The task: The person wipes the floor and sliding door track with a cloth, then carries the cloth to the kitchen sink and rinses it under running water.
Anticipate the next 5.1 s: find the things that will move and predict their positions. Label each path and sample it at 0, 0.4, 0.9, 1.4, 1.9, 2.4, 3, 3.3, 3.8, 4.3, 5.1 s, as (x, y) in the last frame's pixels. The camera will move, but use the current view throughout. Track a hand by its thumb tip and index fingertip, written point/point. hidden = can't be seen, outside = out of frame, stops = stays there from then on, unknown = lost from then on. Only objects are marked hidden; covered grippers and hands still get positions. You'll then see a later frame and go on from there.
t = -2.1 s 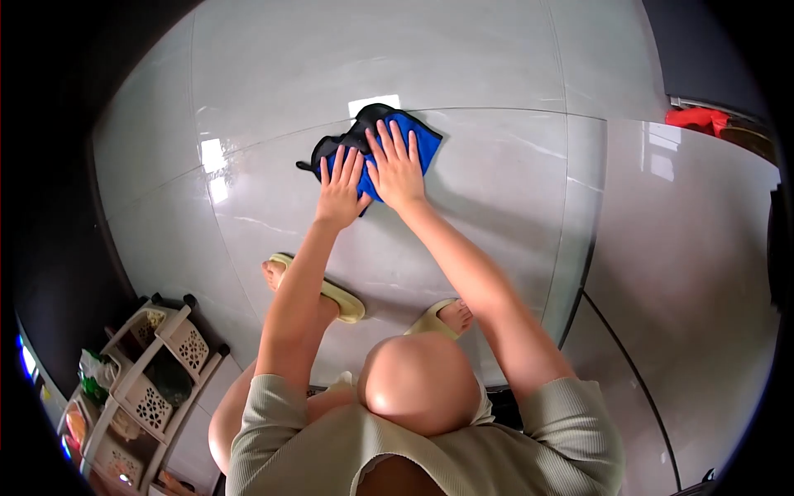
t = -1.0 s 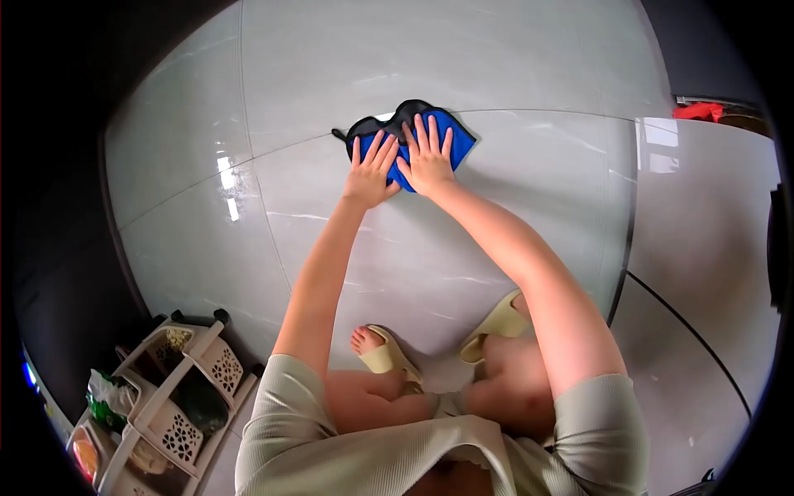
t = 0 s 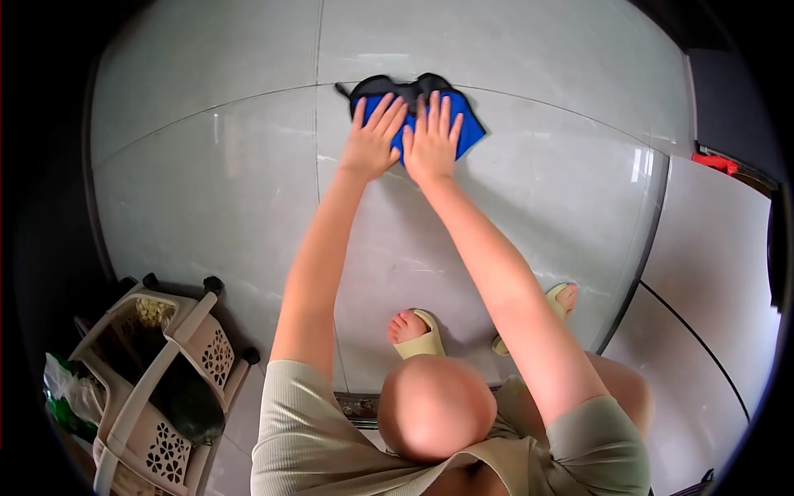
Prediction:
blue and gray cleaning cloth: (414, 118) (432, 250) (324, 146) (399, 247) (262, 167) (359, 251) (358, 227) (482, 226) (416, 201) (491, 233) (535, 261)
left hand: (396, 148)/(403, 107) (427, 281)/(421, 246) (318, 175)/(302, 140) (400, 277)/(387, 242) (260, 194)/(236, 168) (387, 283)/(362, 266) (392, 271)/(363, 249) (488, 278)/(481, 242) (440, 254)/(413, 221) (474, 285)/(482, 246) (511, 305)/(525, 274)
right hand: (406, 128)/(422, 99) (431, 266)/(434, 238) (320, 155)/(323, 121) (399, 261)/(402, 233) (269, 180)/(260, 148) (374, 274)/(342, 248) (355, 253)/(330, 227) (480, 241)/(469, 209) (406, 216)/(390, 183) (484, 238)/(487, 208) (532, 269)/(539, 243)

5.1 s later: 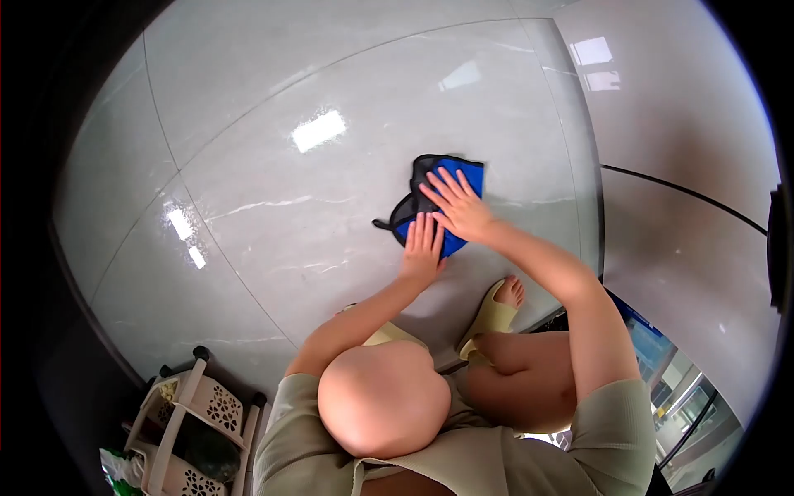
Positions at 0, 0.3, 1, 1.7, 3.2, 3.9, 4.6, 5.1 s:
blue and gray cleaning cloth: (437, 205) (358, 174) (452, 184) (507, 199) (554, 142) (566, 205) (537, 166) (507, 161)
left hand: (443, 260)/(437, 222) (380, 234)/(359, 194) (467, 247)/(447, 210) (499, 256)/(489, 219) (542, 192)/(541, 157) (544, 222)/(566, 201) (519, 188)/(535, 155) (485, 192)/(498, 156)
right hand: (433, 215)/(423, 186) (350, 185)/(329, 164) (445, 189)/(435, 159) (506, 191)/(519, 166) (553, 133)/(570, 117) (562, 211)/(583, 197) (530, 172)/(554, 156) (504, 174)/(522, 148)

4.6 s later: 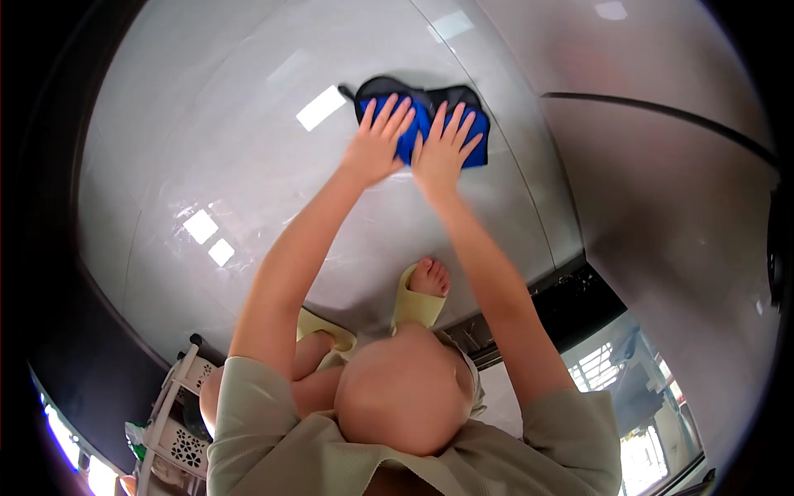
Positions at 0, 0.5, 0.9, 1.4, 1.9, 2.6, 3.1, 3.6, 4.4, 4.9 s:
blue and gray cleaning cloth: (422, 123) (367, 131) (385, 201) (299, 168) (312, 193) (292, 283) (248, 277) (250, 274) (308, 284) (348, 277)
left hand: (402, 156)/(411, 110) (351, 174)/(352, 129) (368, 243)/(372, 207) (303, 205)/(285, 172) (311, 229)/(300, 193) (304, 308)/(282, 283) (272, 300)/(246, 284) (260, 295)/(241, 278) (324, 320)/(306, 298) (351, 311)/(350, 285)
right hand: (416, 132)/(445, 103) (366, 147)/(380, 109) (382, 226)/(385, 190) (306, 189)/(288, 162) (328, 213)/(311, 182) (306, 299)/(287, 280) (255, 291)/(235, 278) (259, 283)/(239, 269) (316, 296)/(294, 279) (354, 291)/(331, 276)

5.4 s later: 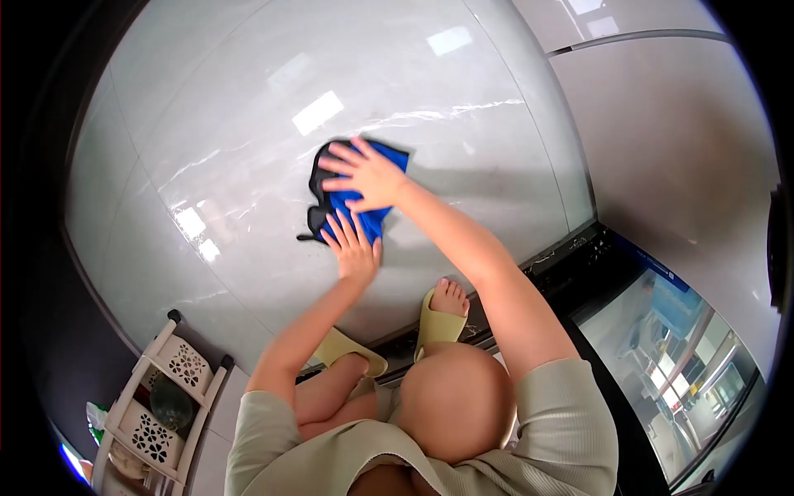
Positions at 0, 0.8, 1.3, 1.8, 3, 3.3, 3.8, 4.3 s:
blue and gray cleaning cloth: (354, 192) (395, 217) (512, 143) (510, 209) (422, 210) (357, 194) (330, 253) (294, 276)
left hand: (379, 240)/(350, 213) (369, 241)/(380, 205) (482, 169)/(510, 143) (484, 231)/(506, 209) (414, 240)/(423, 214) (355, 220)/(351, 195) (335, 279)/(323, 258) (306, 298)/(286, 274)
right hand: (350, 207)/(327, 186) (391, 226)/(392, 199) (520, 143)/(526, 121) (512, 218)/(532, 205) (428, 224)/(448, 200) (360, 212)/(364, 182) (341, 265)/(322, 246) (305, 284)/(285, 268)

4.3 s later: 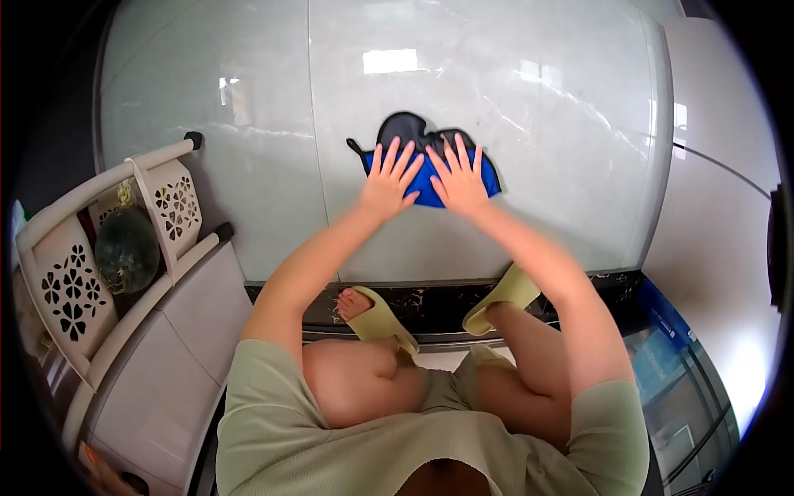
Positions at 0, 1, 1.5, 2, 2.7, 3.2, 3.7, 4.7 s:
blue and gray cleaning cloth: (428, 164) (394, 218) (402, 207) (333, 174) (385, 201) (349, 194) (281, 234) (369, 232)
left hand: (417, 196)/(422, 156) (393, 250)/(384, 216) (390, 232)/(394, 199) (331, 204)/(310, 177) (373, 239)/(372, 202) (354, 216)/(331, 188) (293, 256)/(266, 244) (399, 246)/(365, 247)
right hand: (433, 179)/(429, 149) (400, 230)/(386, 206) (404, 216)/(421, 191) (334, 188)/(326, 160) (389, 221)/(382, 192) (352, 206)/(341, 178) (287, 253)/(269, 232) (368, 255)/(350, 244)

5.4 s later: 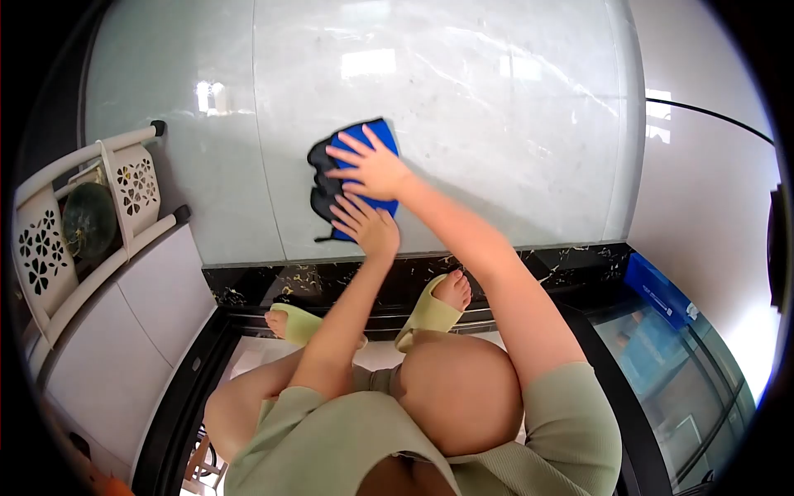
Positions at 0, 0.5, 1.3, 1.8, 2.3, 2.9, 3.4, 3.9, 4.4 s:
blue and gray cleaning cloth: (355, 179) (445, 188) (496, 193) (404, 206) (367, 225) (294, 216) (304, 215) (362, 248) (331, 229)
left hand: (380, 208)/(346, 194) (427, 220)/(440, 190) (470, 207)/(501, 204) (377, 222)/(398, 210) (358, 234)/(361, 220) (275, 213)/(284, 202) (299, 236)/(287, 214) (342, 250)/(344, 240) (315, 233)/(319, 220)
right hand: (349, 190)/(331, 174) (446, 196)/(450, 172) (492, 207)/(520, 209) (396, 239)/(410, 214) (379, 238)/(375, 228) (290, 206)/(281, 200) (317, 213)/(297, 204) (372, 246)/(363, 241) (340, 230)/(336, 217)

